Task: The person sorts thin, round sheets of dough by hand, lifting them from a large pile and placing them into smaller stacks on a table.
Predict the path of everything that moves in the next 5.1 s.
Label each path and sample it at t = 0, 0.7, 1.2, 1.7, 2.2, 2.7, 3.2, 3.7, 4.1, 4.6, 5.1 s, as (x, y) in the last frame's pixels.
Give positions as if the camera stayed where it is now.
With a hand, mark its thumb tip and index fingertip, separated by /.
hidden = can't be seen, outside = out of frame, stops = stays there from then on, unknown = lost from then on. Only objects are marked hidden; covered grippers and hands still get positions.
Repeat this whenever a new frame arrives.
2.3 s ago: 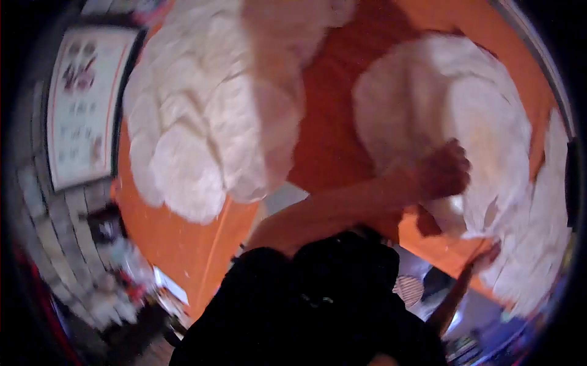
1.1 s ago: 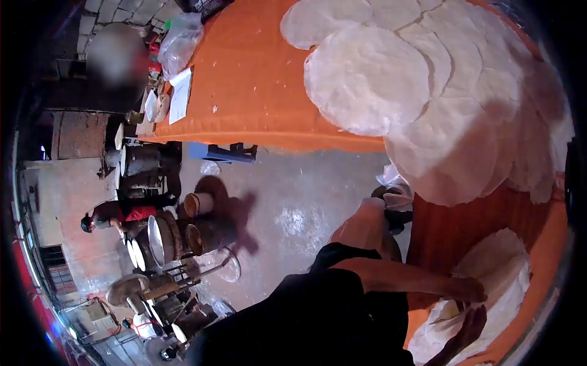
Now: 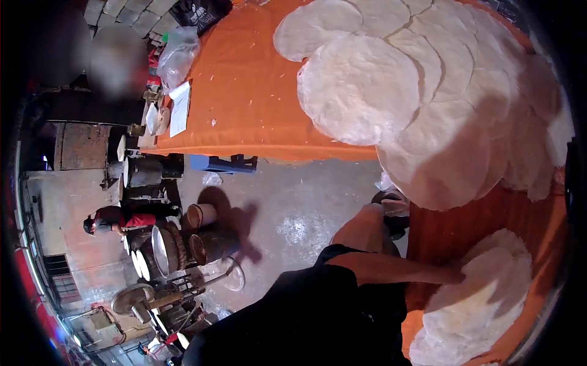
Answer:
thin round dough sheet: (474, 297) (502, 290) (502, 290) (502, 290) hidden hidden hidden hidden hidden hidden hidden
thin round dough sheet: (434, 156) (434, 156) (441, 158) (538, 259) (499, 322) hidden hidden hidden hidden hidden hidden
thin round dough sheet: (358, 90) (358, 90) (358, 90) (404, 88) (544, 247) (488, 302) (488, 302) hidden hidden hidden hidden
thin round dough sheet: hidden hidden hidden (483, 166) (483, 166) (483, 166) (475, 151) (530, 228) (503, 316) (490, 322) hidden
thin round dough sheet: hidden hidden hidden hidden hidden (352, 87) (352, 87) (388, 78) (427, 74) (479, 214) outside
thin round dough sheet: hidden hidden hidden hidden hidden hidden hidden hidden hidden (440, 180) (468, 134)
left hand: (463, 277)/(466, 268) (426, 215)/(427, 212) (403, 139)/(407, 120) (390, 95)/(392, 90) unknown
right hand: (491, 319)/(492, 320) (481, 217)/(478, 215) (465, 192)/(467, 193) unknown

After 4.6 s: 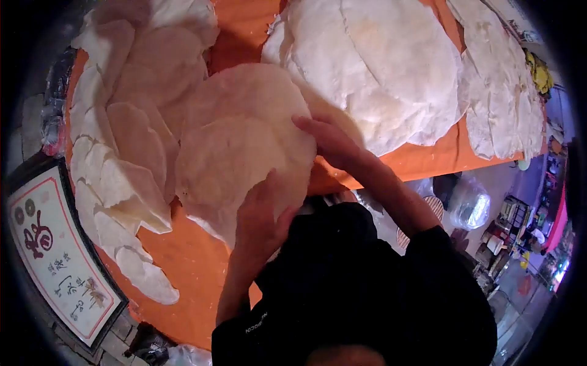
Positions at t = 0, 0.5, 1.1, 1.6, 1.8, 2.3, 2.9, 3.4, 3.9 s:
thin round dough sheet: (252, 114) (481, 51) hidden hidden hidden hidden hidden hidden hidden
thin round dough sheet: (231, 174) (167, 204) (354, 65) (329, 81) (335, 93) (461, 58) (375, 55) (375, 55) hidden
thin round dough sheet: hidden hidden hidden (161, 125) (161, 125) (161, 125) (122, 139) (114, 157) outside
left hand: (284, 201)/(275, 172) (113, 225)/(103, 205) (314, 93)/(304, 81) (347, 82)/(353, 78) (350, 85)/(346, 76) (303, 106)/(300, 98) (175, 167)/(163, 161) (148, 177)/(145, 176) (104, 198)/(100, 190)
right hand: (296, 119)/(286, 123) (515, 43)/(508, 34) (520, 70)/(518, 67) (375, 128)/(382, 98) (386, 111)/(388, 96) (521, 53)/(524, 53) (304, 82)/(303, 63) (154, 143)/(168, 138) unknown

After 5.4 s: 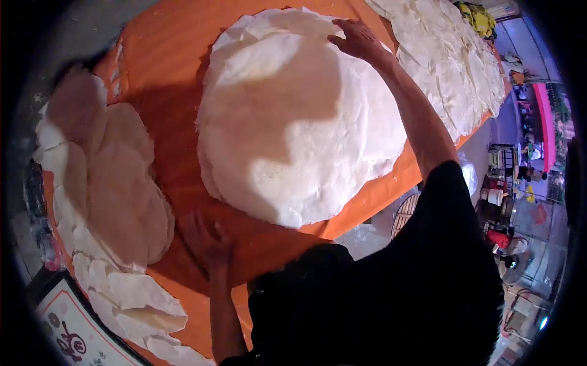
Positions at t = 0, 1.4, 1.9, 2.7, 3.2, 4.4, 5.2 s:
thin round dough sheet: (128, 206) (128, 206) (128, 206) (123, 218) (117, 233) (249, 182) (344, 121)
thin round dough sheet: hidden hidden hidden hidden hidden (153, 209) (244, 158)
left hand: (215, 223)/(198, 212) (213, 223)/(196, 213) (212, 224)/(196, 215) (203, 235)/(192, 227) (190, 267)/(182, 262) (139, 274)/(142, 262) (290, 240)/(281, 219)
right hand: (331, 40)/(337, 28) (319, 45)/(313, 41) (325, 5)/outside (164, 193)/(162, 183) (133, 208)/(144, 206) (326, 115)/(318, 110) (293, 182)/(292, 165)

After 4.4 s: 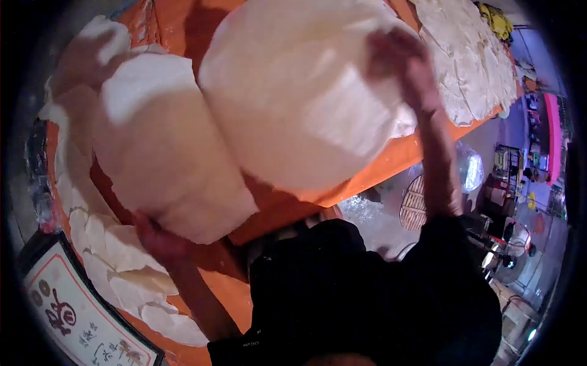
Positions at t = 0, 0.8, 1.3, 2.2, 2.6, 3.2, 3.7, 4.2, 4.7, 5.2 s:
thin round dough sheet: (298, 96) (386, 61) hidden hidden hidden hidden hidden hidden hidden hidden
thin round dough sheet: (170, 146) (280, 93) (324, 82) (355, 52) hidden hidden hidden hidden hidden hidden
thin round dough sheet: hidden (235, 155) (218, 159) (264, 172) outside (314, 47) (314, 47) (314, 47) hidden hidden
thin round dough sheet: hidden (137, 110) (137, 110) (137, 110) (137, 110) (135, 123) (192, 162) (186, 160) (197, 146) (409, 54)
thin round dough sheet: hidden hidden hidden hidden hidden hidden hidden hidden (220, 203) (186, 195)
left hand: (145, 211)/(150, 199) (324, 176)/(316, 152) (282, 198)/(264, 174) (319, 220)/(317, 207) (191, 164)/(184, 152) (166, 163)/(161, 147) (237, 191)/(218, 173) (236, 177)/(212, 161) (196, 190)/(201, 181) (126, 225)/(127, 212)
right hand: (379, 43)/(370, 41) (340, 105)/(331, 101) (416, 26)/(400, 6) (312, 136)/(303, 133) (469, 24)/(454, 5) (249, 157)/(247, 155) (236, 137)/(226, 150) (223, 160)/(214, 159) (232, 177)/(226, 167) (454, 28)/outside

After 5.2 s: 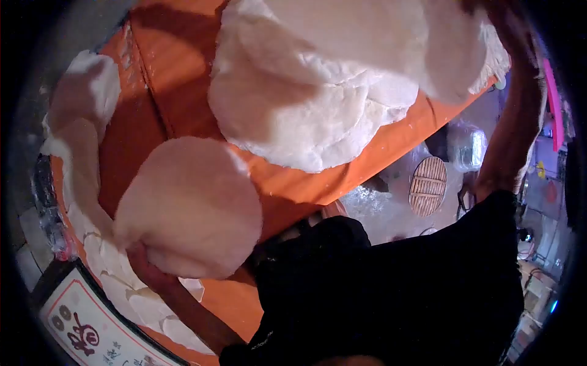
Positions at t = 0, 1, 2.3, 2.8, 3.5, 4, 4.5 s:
thin round dough sheet: (188, 209) (274, 80) (274, 80) (274, 80) hidden hidden hidden
thin round dough sheet: (156, 268) (156, 268) (163, 237) outside (321, 34) hidden hidden
thin round dough sheet: hidden hidden (168, 305) (158, 288) (199, 220) (295, 41) (391, 52)
thin round dough sheet: hidden hidden (189, 340) (189, 340) (224, 272) (216, 273) (185, 158)
left hand: (135, 243)/(135, 230) (205, 236)/(194, 231) (184, 312)/(185, 316) (199, 300)/(196, 298) (271, 272)/(258, 259) (248, 282)/(244, 273) (180, 281)/(94, 201)
right hand: outside (313, 171)/(299, 149) (158, 205)/(167, 204) (312, 2)/outside (224, 216)/(225, 210) outside (308, 175)/(301, 155)

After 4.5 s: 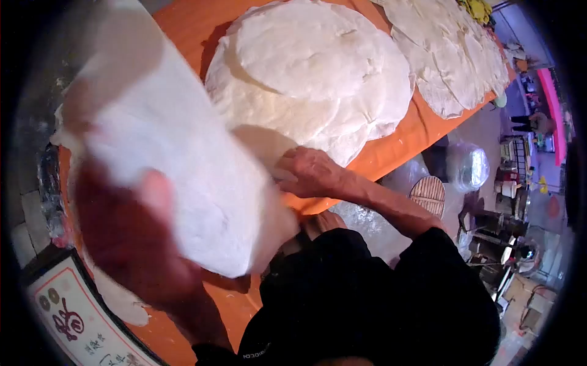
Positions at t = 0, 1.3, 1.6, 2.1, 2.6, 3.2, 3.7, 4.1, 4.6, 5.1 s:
thin round dough sheet: (174, 146) (255, 97) (255, 97) (255, 97) hidden hidden hidden hidden hidden hidden
thin round dough sheet: hidden (124, 266) (115, 265) (139, 236) (161, 78) (243, 51) hidden hidden hidden hidden
thin round dough sheet: hidden hidden (88, 272) (93, 268) (112, 251) (124, 181) (170, 73) (267, 51) (339, 7) (239, 88)
left hand: (140, 205)/(102, 148) (148, 265)/(144, 264) (151, 266)/(148, 266) (121, 257)/(115, 258) (116, 258)/(114, 255) (219, 221)/(216, 218) (202, 204)/(199, 202) (211, 207)/(208, 204) (213, 211)/(212, 208) (170, 223)/(164, 217)
right hand: (291, 182)/(285, 163) (256, 105)/(251, 87) (156, 207)/(164, 207) (160, 193)/(162, 190) outside (191, 175)/(202, 169) (250, 23)/(247, 12) (300, 66)/(299, 48) outside (321, 79)/(313, 70)

